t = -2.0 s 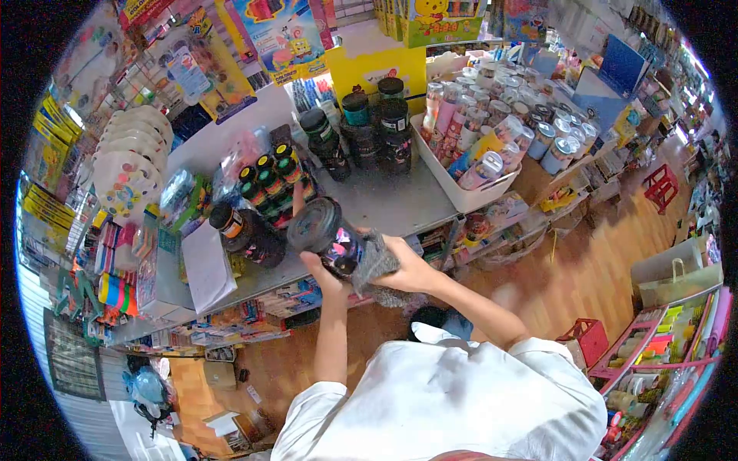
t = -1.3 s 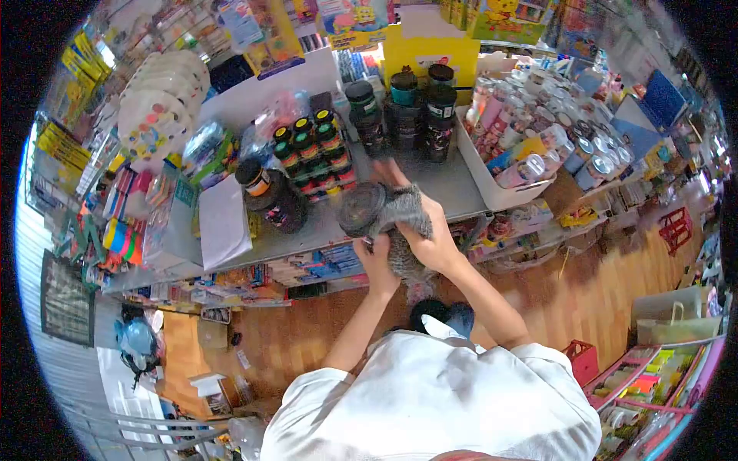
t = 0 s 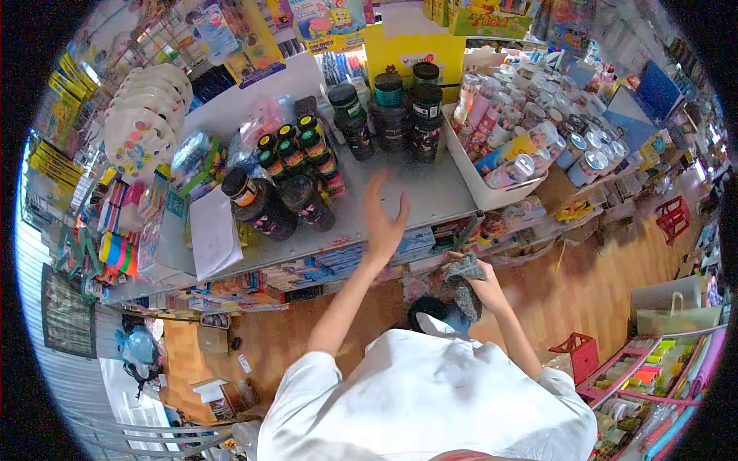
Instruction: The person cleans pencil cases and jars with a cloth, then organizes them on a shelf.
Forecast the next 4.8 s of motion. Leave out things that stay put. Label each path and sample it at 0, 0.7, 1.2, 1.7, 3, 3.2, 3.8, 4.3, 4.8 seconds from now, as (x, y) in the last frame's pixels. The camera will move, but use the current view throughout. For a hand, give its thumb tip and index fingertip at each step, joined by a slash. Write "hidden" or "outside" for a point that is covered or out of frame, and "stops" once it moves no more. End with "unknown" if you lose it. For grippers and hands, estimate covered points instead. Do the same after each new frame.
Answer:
grey cleaning cloth: (465, 282) (501, 287) (433, 263) (439, 248) (393, 246) (390, 235) (402, 214) (431, 228) (444, 254)
dark green jar with black lid: (427, 100) (425, 118) (425, 281) (408, 262) (380, 272) (384, 264) (390, 264) (370, 245) (285, 183)
left hand: (405, 198)/(384, 176) (441, 136)/(411, 111) (430, 292)/(419, 251) (417, 285)/(399, 245) (379, 285)/(365, 246) (380, 288)/(366, 243) (390, 287)/(376, 249) (370, 269)/(360, 236) (296, 196)/(268, 168)
right hand: (459, 274)/(453, 257) (496, 282)/(492, 254) (434, 278)/(415, 239) (418, 254)/(436, 217) (371, 253)/(369, 220) (386, 240)/(369, 226) (403, 232)/(391, 229) (448, 210)/(440, 206) (457, 235)/(449, 237)

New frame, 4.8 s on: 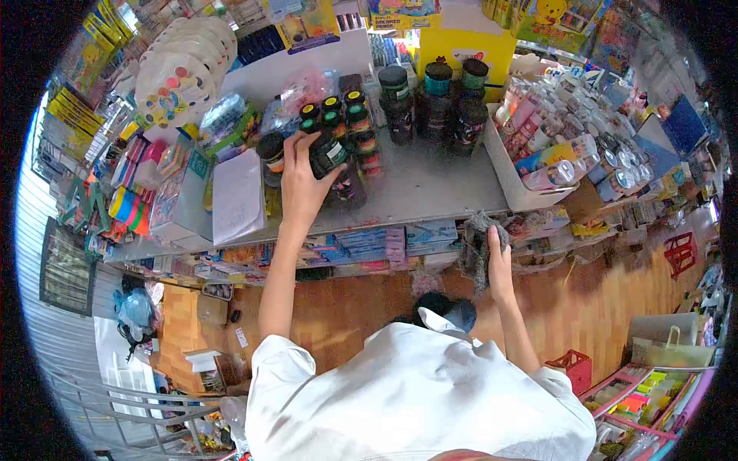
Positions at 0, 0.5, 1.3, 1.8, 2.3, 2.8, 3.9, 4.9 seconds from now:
grey cleaning cloth: (479, 247) (477, 251) (514, 277) (518, 246) (419, 225) (422, 216) (430, 246) (422, 257)
black tube pencil case with pink print: (468, 126) (468, 126) (470, 121) (453, 190) (403, 210) (398, 224) (401, 226) (396, 243)
left hand: (340, 166)/(317, 133) (342, 165)/(326, 139) (484, 137)/(457, 116) (463, 194)/(448, 178) (396, 227)/(398, 213) (397, 230)/(394, 213) (407, 252)/(379, 229) (375, 258)/(372, 233)
right hand: (495, 229)/(484, 230) (494, 229)/(481, 230) (530, 261)/(514, 259) (536, 247)/(527, 235) (415, 232)/(428, 206) (417, 198)/(410, 199) (423, 247)/(436, 203) (415, 260)/(426, 205)

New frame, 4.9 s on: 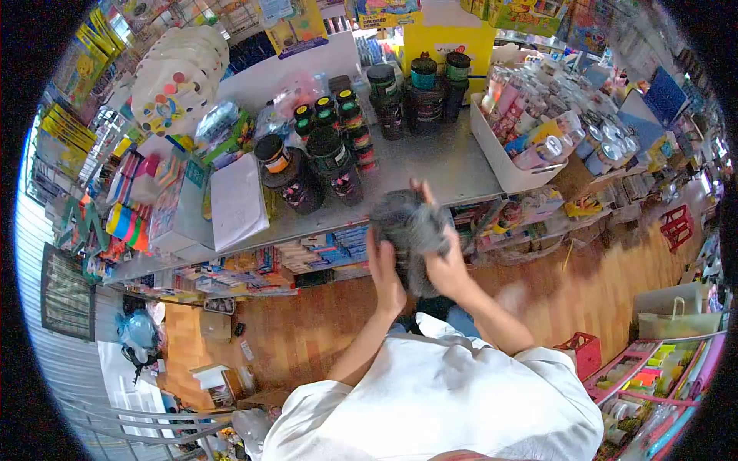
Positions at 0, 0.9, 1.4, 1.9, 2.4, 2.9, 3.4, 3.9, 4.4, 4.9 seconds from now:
grey cleaning cloth: (427, 236) (440, 237) (433, 260) (427, 243) (449, 222) (446, 235) (482, 262) (461, 196) (393, 104) (465, 217)
black tube pencil case with pink print: (399, 228) (376, 229) (381, 236) (428, 261) (425, 251) (440, 273) (383, 165) stops
bright green jar with black lid: (382, 80) (382, 80) (382, 80) (382, 80) (382, 80) (382, 80) (382, 80) (382, 80) (380, 77) (434, 192)
left hand: (380, 242)/(374, 221) (376, 239)/(386, 213) (417, 245)/(389, 218) (449, 278)/(439, 235) (433, 272)/(411, 233) (443, 293)/(426, 251) (405, 172)/(362, 158) (410, 202)/(370, 186) (362, 265)/(349, 252) (404, 228)/(401, 205)
right hand: (420, 240)/(425, 186) (442, 233)/(432, 205) (434, 217)/(408, 222) (450, 249)/(434, 211) (436, 225)/(432, 215) (430, 223)/(432, 220) (470, 248)/(468, 248) (440, 158)/(458, 136) (374, 94)/(385, 65) (442, 218)/(446, 164)

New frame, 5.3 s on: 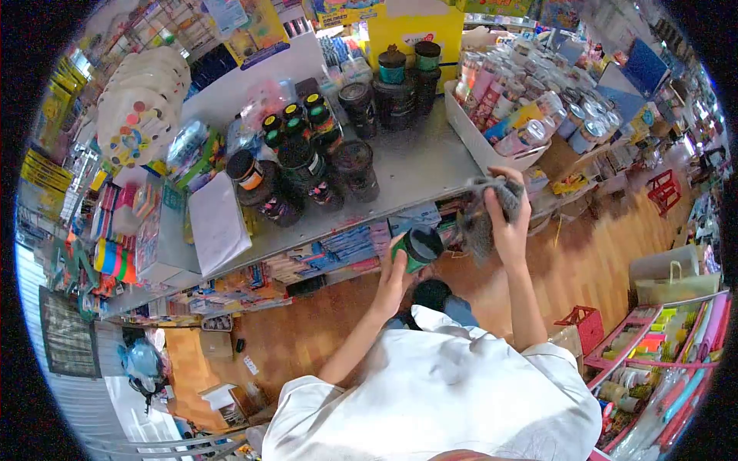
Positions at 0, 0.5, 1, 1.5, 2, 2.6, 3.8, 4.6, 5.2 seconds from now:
grey cleaning cloth: (487, 213) (387, 249) (388, 238) (380, 244) (386, 265) (433, 268) (475, 288) (405, 78) (424, 92)
bright green jar with black lid: (417, 248) (397, 274) (407, 260) (402, 266) (396, 272) (417, 263) (342, 137) (350, 156) (344, 146)
teal jar with black lid: (392, 67) (392, 67) (392, 67) (392, 67) (392, 67) (392, 67) (392, 67) (389, 64) (408, 60)
left hand: (400, 251)/(411, 234) (410, 267)/(388, 240) (399, 253)/(386, 234) (369, 247)/(382, 237) (379, 254)/(389, 236) (429, 280)/(417, 252) (352, 150)/(333, 117) (351, 172)/(334, 128) (389, 217)/(357, 176)
right hand: (481, 196)/(493, 171) (400, 229)/(395, 227) (416, 225)/(410, 211) (381, 251)/(377, 231) (396, 259)/(383, 248) (407, 229)/(402, 235) (461, 258)/(462, 276) (376, 68)/(405, 39) (396, 78)/(411, 54)

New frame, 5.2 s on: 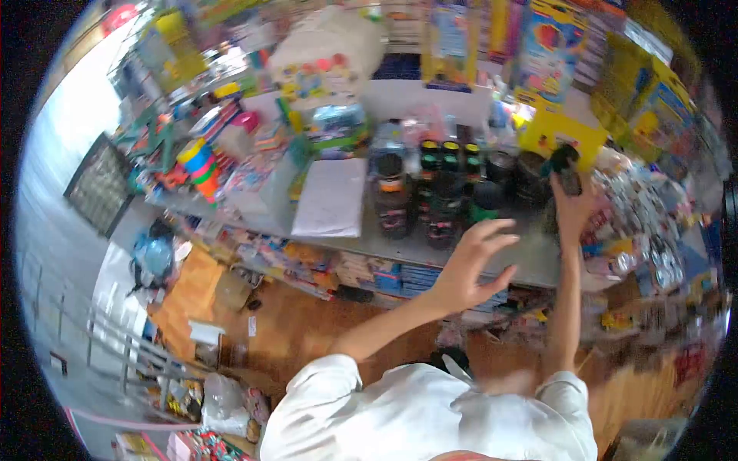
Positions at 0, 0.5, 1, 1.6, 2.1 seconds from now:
grey cleaning cloth: (565, 196) (570, 294) (486, 314) (519, 314) (515, 329)
teal jar with black lid: (562, 161) (504, 310) (500, 317) (495, 325) (486, 321)
left hand: (515, 279)/(517, 239) (495, 297)/(511, 305) (478, 317)/(474, 298) (510, 322)/(506, 307) (503, 322)/(499, 302)
right hand: (552, 174)/(569, 160) (568, 293)/(582, 273) (495, 305)/(493, 291) (522, 287)/(511, 279) (520, 297)/(505, 293)

